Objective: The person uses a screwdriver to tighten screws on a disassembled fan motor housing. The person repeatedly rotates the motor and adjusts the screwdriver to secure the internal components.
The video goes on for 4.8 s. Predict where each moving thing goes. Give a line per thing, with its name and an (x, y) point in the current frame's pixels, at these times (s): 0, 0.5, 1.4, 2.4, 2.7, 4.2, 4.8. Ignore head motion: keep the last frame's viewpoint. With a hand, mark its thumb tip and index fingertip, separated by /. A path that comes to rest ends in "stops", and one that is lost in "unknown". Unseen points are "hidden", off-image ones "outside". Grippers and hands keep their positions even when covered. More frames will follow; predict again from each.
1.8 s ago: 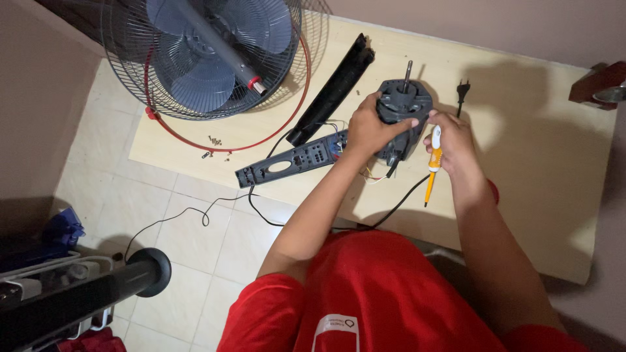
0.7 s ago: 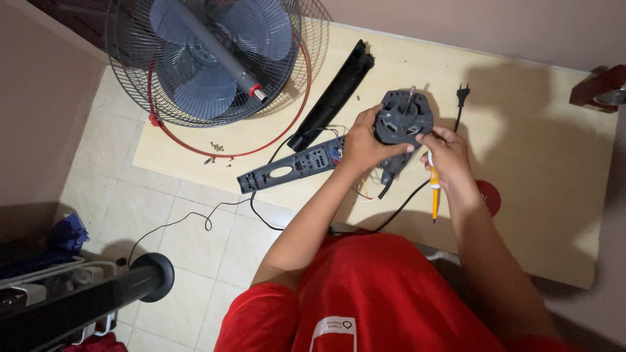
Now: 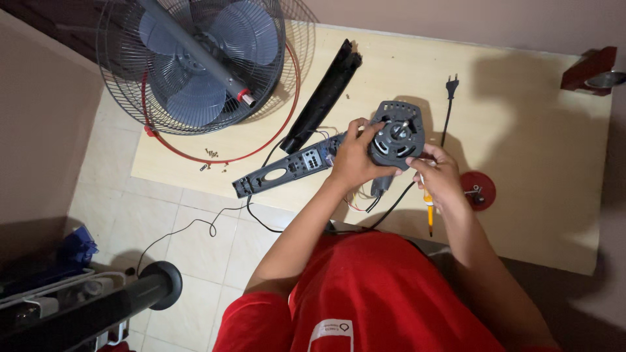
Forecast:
yellow and white screwdriver: (427, 196) (447, 191) (440, 192) (425, 160) (418, 155) (426, 166) (439, 188)
left hand: (399, 175)/(382, 125) (374, 138)/(377, 130) (370, 144)/(372, 132) (373, 139)/(377, 125) (370, 144)/(372, 132) (391, 188)/(379, 131) (395, 184)/(381, 132)
right hand: (408, 161)/(415, 149) (430, 153)/(434, 140) (410, 155)/(423, 142) (405, 162)/(412, 130) (394, 165)/(408, 133) (400, 179)/(423, 132) (404, 172)/(424, 130)

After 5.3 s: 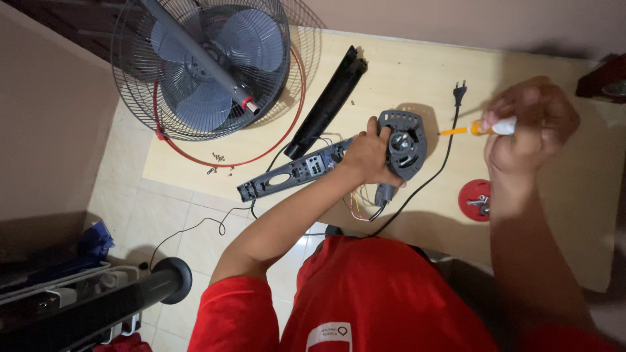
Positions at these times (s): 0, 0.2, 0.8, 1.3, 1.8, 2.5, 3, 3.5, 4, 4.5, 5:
yellow and white screwdriver: (478, 128) (454, 111) (436, 103) (430, 101) (425, 99) (418, 99) (423, 101) (407, 108) (405, 112) (401, 113) (409, 109)
left hand: (400, 188)/(382, 134) (399, 187)/(383, 132) (409, 192)/(372, 139) (412, 188)/(373, 138) (412, 188)/(373, 137) (410, 185)/(375, 135) (411, 186)/(374, 133) (409, 187)/(375, 134) (411, 187)/(374, 135) (412, 188)/(374, 129) (386, 188)/(377, 138)
right hand: (525, 94)/(507, 111) (503, 77)/(484, 104) (478, 71)/(466, 99) (467, 74)/(457, 103) (456, 69)/(448, 94) (436, 79)/(430, 107) (455, 78)/(449, 107) (395, 118)/(420, 106) (418, 118)/(410, 111) (396, 114)/(400, 94) (403, 97)/(419, 84)

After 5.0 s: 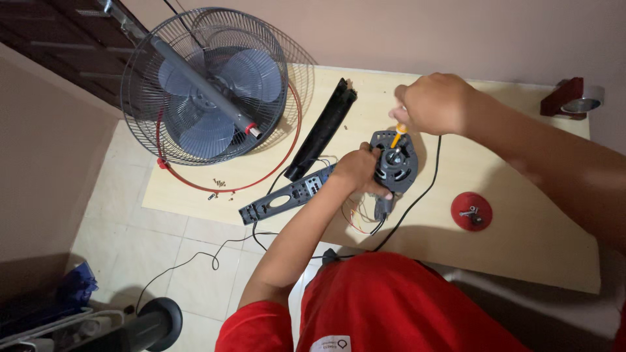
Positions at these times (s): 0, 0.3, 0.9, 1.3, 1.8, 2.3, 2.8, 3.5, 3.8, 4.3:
yellow and white screwdriver: (401, 127) (401, 124) (402, 122) (402, 124) (411, 114) (444, 131) (438, 148) (432, 146) (428, 146) (419, 146)
right hand: (396, 117)/(408, 106) (399, 130)/(396, 107) (392, 122)/(405, 99) (403, 126)/(404, 109) (425, 115)/(423, 97) (462, 136)/(461, 124) (447, 150)/(449, 134) (426, 142)/(449, 131) (423, 133)/(461, 144) (428, 147)/(419, 148)

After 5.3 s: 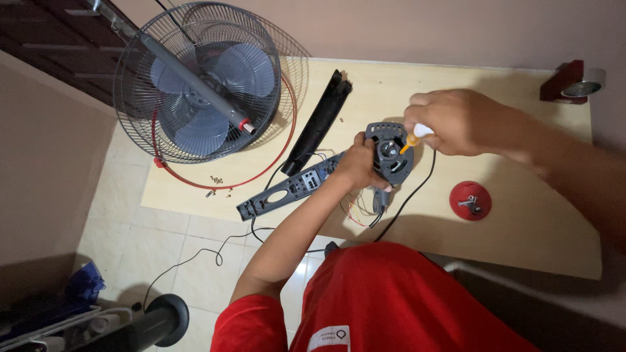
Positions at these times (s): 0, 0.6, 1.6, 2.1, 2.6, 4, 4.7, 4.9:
yellow and white screwdriver: (413, 139) (431, 119) (385, 137) stops
left hand: (386, 193)/(370, 147) (380, 194)/(363, 150) (389, 184)/(358, 149) (388, 184)/(357, 148) (381, 194)/(366, 140) (374, 193)/(374, 147) stops
right hand: (427, 142)/(406, 129) (458, 128)/(441, 118) (396, 145)/(389, 126) (396, 142)/(386, 125) (374, 132)/(396, 120) (383, 135)/(400, 121) (385, 139)/(374, 122) (378, 126)/(396, 115)

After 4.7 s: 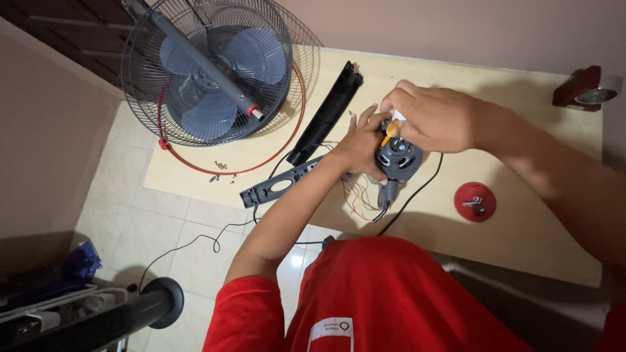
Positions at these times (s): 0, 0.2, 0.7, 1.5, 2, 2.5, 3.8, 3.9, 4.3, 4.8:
left hand: (380, 184)/(381, 143) (380, 183)/(380, 141) (380, 184)/(380, 141) (383, 184)/(382, 139) (382, 181)/(386, 138) (379, 167)/(382, 131) (393, 133)/(393, 109) (396, 132)/(388, 111) (387, 132)/(391, 118) (395, 134)/(381, 119)
right hand: (398, 127)/(389, 110) (391, 115)/(410, 106) (392, 116)/(414, 104) (392, 111)/(383, 97) (389, 117)/(379, 102) (390, 110)/(397, 97) (384, 111)/(403, 97) (375, 111)/(406, 97) (390, 119)/(375, 94) (368, 120)/(404, 103)

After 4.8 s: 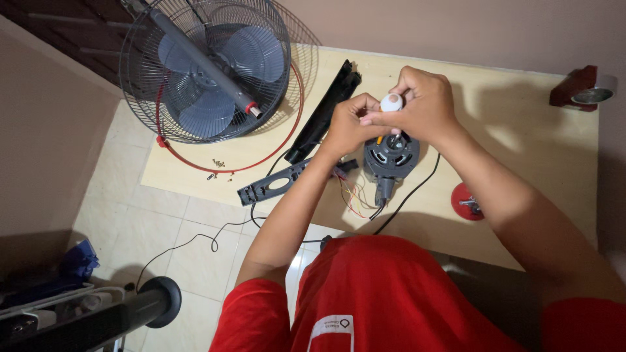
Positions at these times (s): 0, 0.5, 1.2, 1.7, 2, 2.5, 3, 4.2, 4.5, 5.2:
yellow and white screwdriver: (386, 119) (397, 109) (419, 104) (436, 101) (446, 111) (438, 106) (433, 113) (411, 103) (411, 102) (417, 102)
left hand: (394, 132)/(380, 116) (390, 128)/(392, 110) (410, 118)/(416, 105) (381, 119)/(392, 114) (380, 126)/(391, 119) (380, 129)/(392, 122) (383, 130)/(394, 123) (388, 146)/(398, 139) (387, 145)/(397, 138) (375, 149)/(397, 130)
right hand: (366, 117)/(403, 100) (391, 115)/(393, 95) (419, 101)/(423, 78) (448, 95)/(451, 79) (463, 103)/(464, 89) (449, 115)/(449, 90) (441, 139)/(435, 113) (412, 115)/(409, 96) (413, 113)/(406, 93) (420, 113)/(415, 92)

